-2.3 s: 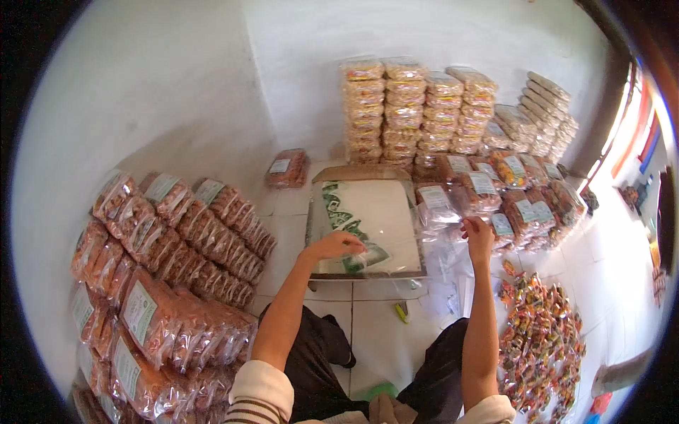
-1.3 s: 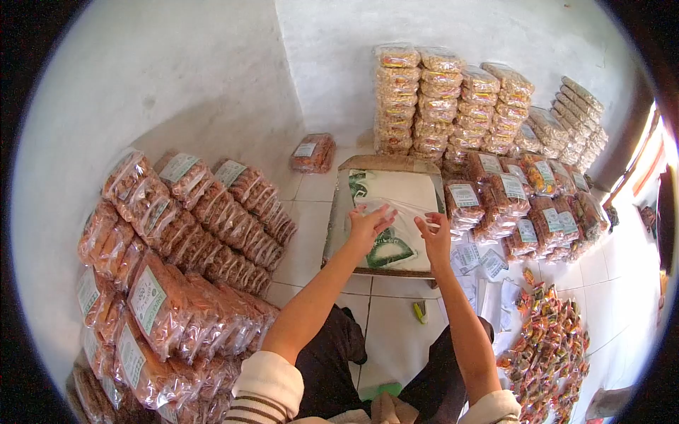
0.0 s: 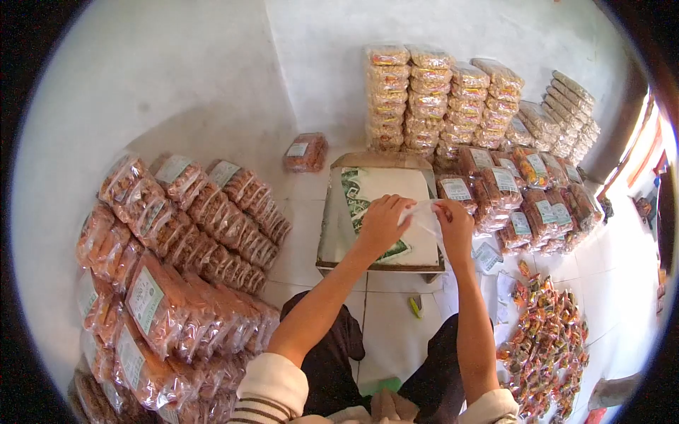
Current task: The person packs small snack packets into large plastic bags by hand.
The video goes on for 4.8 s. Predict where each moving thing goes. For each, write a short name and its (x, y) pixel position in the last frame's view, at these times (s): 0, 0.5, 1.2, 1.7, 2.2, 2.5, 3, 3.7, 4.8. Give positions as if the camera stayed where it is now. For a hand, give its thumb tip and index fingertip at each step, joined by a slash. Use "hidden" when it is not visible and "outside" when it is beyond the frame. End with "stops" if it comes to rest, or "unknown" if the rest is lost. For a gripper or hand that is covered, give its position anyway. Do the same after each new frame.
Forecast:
large clear plastic bag: (421, 220) (429, 215) (407, 194) (407, 220) (407, 215) stops
bunch of small snack packets: hidden hidden hidden hidden hidden hidden (519, 353) (519, 327) (543, 268)
left hand: (413, 219)/(411, 198) (400, 213)/(403, 207) (380, 233)/(389, 218) (387, 250)/(388, 231) (518, 292)/(525, 269) (533, 331)/(540, 317) (516, 349)/(515, 342) (519, 322)/(515, 321) (548, 247)/(546, 248)
right hand: (435, 207)/(440, 206) (462, 197)/(457, 190) (437, 226)/(432, 217) (435, 250)/(437, 229) (552, 357)/(552, 353) (541, 395)/(542, 392) (517, 364)/(529, 359) (521, 332)/(533, 321) (545, 284)/(564, 262)

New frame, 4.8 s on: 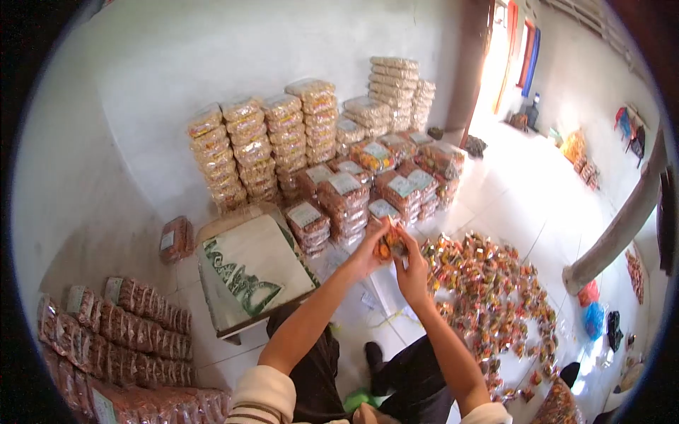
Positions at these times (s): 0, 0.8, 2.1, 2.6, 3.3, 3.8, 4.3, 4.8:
large clear plastic bag: (271, 254) (271, 254) (273, 257) (270, 264) (271, 261) (289, 276) (295, 282) (288, 284)
bunch of small snack packets: (389, 244) (377, 241) (307, 272) (289, 282) (281, 276) (287, 259) (282, 261) (276, 265)
left hand: (385, 223)/(389, 223) (377, 218)/(374, 216) (270, 284)/(265, 281) (270, 285)/(267, 287) (272, 282)/(272, 281) (295, 304)/(296, 304) (266, 290)/(262, 283) (255, 287)/(246, 280)
right hand: (397, 256)/(402, 229) (370, 259)/(384, 226) (300, 276)/(312, 266) (286, 286)/(291, 278) (285, 276)/(282, 272) (280, 263)/(288, 251) (271, 265)/(279, 248) (271, 267)/(281, 255)

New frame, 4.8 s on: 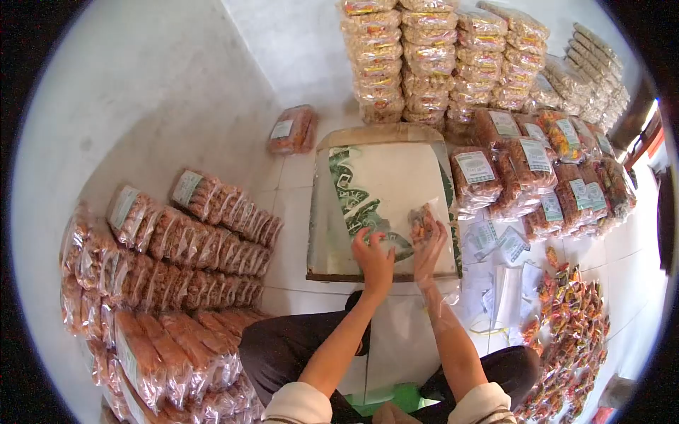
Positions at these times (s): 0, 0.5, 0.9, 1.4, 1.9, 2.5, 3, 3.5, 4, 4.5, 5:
bunch of small snack packets: hidden hidden hidden hidden (554, 354) (541, 336) (586, 321) (527, 295) (466, 289) (515, 286) (470, 317)
left hand: (385, 245)/(379, 234) (405, 244)/(412, 228) (402, 238)/(410, 222) (488, 218)/(487, 211) (558, 335)/(558, 331) (533, 339)/(538, 320) (582, 308)/(581, 292) (517, 263)/(527, 240) (479, 269)/(472, 248) (426, 298)/(403, 292) (425, 306)/(401, 294)
right hand: (418, 228)/(437, 216) (423, 239)/(439, 225) (420, 271)/(426, 252) (590, 345)/(595, 330) (558, 371)/(559, 367) (539, 345)/(549, 338) (580, 333)/(601, 320) (505, 319)/(553, 284) (452, 313)/(488, 273) (505, 284)/(516, 278) (467, 315)/(471, 316)

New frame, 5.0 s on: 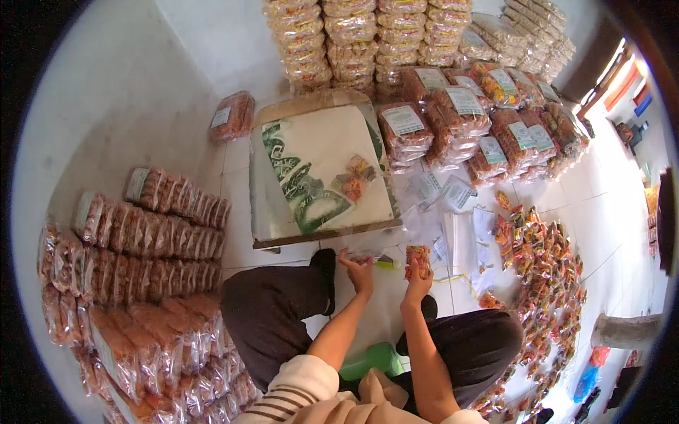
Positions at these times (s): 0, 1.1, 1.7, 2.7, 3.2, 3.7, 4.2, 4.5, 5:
large clear plastic bag: (371, 215) (364, 215) (361, 211) (352, 205) (349, 210) (357, 218) (362, 218) stops
bunch of small snack packets: (418, 261) (387, 267) (380, 257) (360, 245) (354, 247) (348, 235) (342, 217) (339, 205) (340, 196)
left hand: (373, 258)/(346, 249) (362, 260)/(361, 254) (365, 249)/(358, 242) (335, 231)/(337, 229) (325, 241)/(354, 253) (364, 263)/(367, 263) (349, 224)/(328, 228) (348, 229)/(331, 233) (331, 199)/(308, 199)
right hand: (415, 259)/(421, 261) (381, 270)/(397, 257) (384, 253)/(377, 249) (356, 245)/(364, 237) (348, 256)/(365, 237) (343, 248)/(359, 226) (345, 229)/(353, 222) (332, 211)/(350, 201) (335, 207)/(347, 191)

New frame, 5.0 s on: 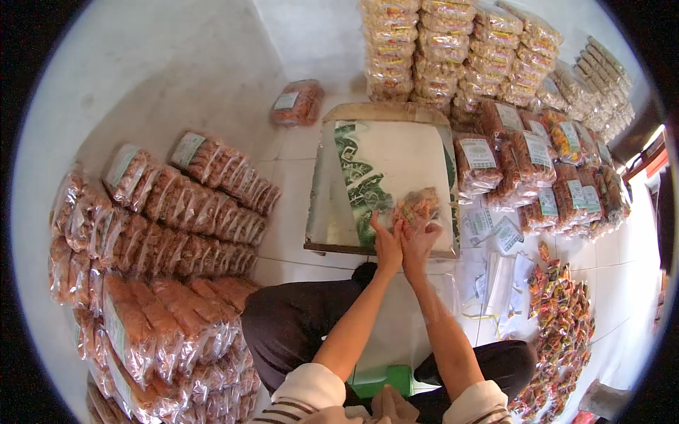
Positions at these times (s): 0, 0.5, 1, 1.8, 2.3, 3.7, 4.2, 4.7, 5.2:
large clear plastic bag: (422, 238) (421, 223) (431, 211) (422, 214) stops
bunch of small snack packets: (407, 216) (404, 198) stops
bunch of small snack packets: hidden hidden hidden (522, 356) (529, 348) (513, 282) (494, 230) (459, 235) (498, 295)
left hand: (402, 219)/(377, 212) (401, 221)/(399, 209) (439, 205)/(441, 183) (520, 350)/(525, 343) (520, 348)/(532, 336) (502, 296)/(547, 252) (487, 220)/(458, 190) (473, 217)/(458, 208) (450, 291)/(438, 268)
right hand: (403, 228)/(419, 214) (406, 228)/(413, 212) (477, 309)/(477, 290) (519, 368)/(526, 362) (523, 357)/(536, 351) (539, 279)/(513, 256) (480, 248)/(516, 217) (441, 261)/(478, 220) (495, 300)/(500, 292)

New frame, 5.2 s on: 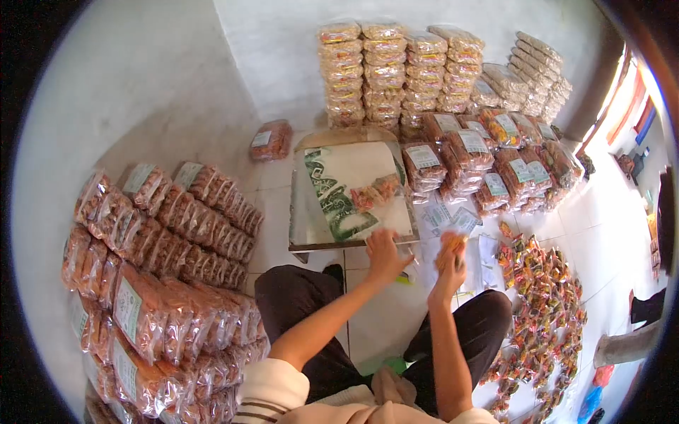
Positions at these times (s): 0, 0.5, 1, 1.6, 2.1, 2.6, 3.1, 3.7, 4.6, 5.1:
bunch of small snack packets: (451, 248) (416, 279) (394, 240) (377, 224) (376, 215) (369, 216) (369, 211) (372, 216) (369, 219) (354, 210)
left hand: (409, 252)/(393, 233) (409, 254)/(401, 247) (405, 253)/(396, 246) (361, 200)/(364, 205) (361, 203)/(359, 208) (359, 203)/(357, 209) (373, 205)/(359, 201) (367, 209)/(354, 207) (363, 209)/(353, 210) (365, 212)/(343, 210)
right hand: (448, 250)/(453, 247) (420, 275)/(416, 271) (397, 237)/(398, 229) (376, 233)/(385, 212) (373, 223)/(383, 205) (364, 226)/(373, 206) (363, 214)/(370, 205) (377, 215)/(379, 202) (373, 227)/(381, 211) (358, 216)/(365, 202)

